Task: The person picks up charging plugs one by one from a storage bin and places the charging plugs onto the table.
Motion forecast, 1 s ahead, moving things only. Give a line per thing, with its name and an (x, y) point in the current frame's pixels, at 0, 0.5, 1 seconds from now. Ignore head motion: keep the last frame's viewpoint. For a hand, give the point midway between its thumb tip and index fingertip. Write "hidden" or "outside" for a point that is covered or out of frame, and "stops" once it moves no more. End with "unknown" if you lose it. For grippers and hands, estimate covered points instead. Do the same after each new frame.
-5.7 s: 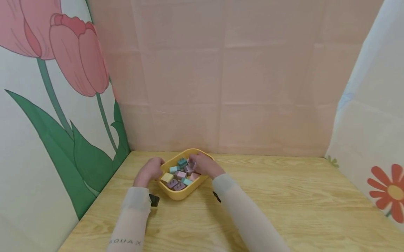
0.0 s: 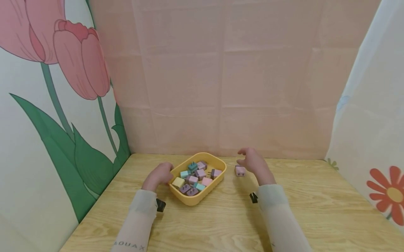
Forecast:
right hand: (248, 158) (239, 155) (225, 163)

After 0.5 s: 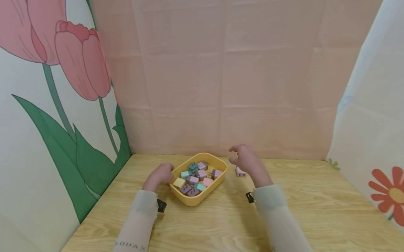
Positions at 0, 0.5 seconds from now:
right hand: (239, 156) (226, 163)

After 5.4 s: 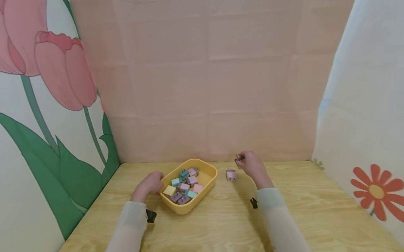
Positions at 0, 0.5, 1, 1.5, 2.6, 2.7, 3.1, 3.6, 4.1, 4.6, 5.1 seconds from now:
lilac charging plug: (241, 157) (245, 160) (246, 165) (245, 170) (244, 173) stops
right hand: (247, 160) (252, 162) (255, 167) (254, 172) (253, 175) (254, 176) (254, 175) (254, 173) (254, 172) (254, 172) (253, 167)

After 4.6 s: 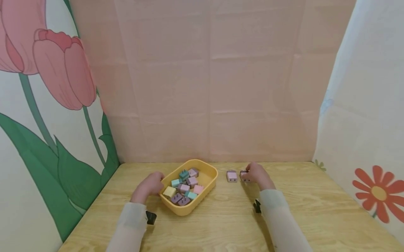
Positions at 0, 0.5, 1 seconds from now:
right hand: (255, 173) (254, 168) (242, 160)

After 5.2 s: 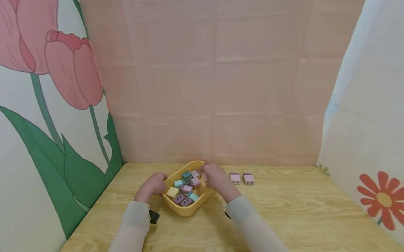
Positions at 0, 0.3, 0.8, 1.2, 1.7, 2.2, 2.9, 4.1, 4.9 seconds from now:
pink charging plug: (205, 176) (215, 168) (244, 160) (258, 162) (261, 168) (261, 173) (260, 176) stops
right hand: (215, 179) (226, 171) (253, 163) (266, 164) (270, 169) (269, 173) (267, 174) stops

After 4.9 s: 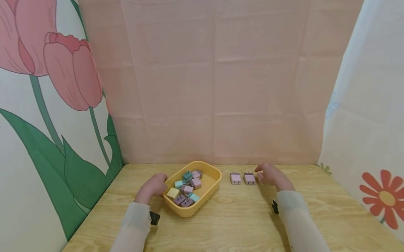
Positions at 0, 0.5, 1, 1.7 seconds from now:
right hand: (267, 174) (268, 173) (263, 165) (238, 161)

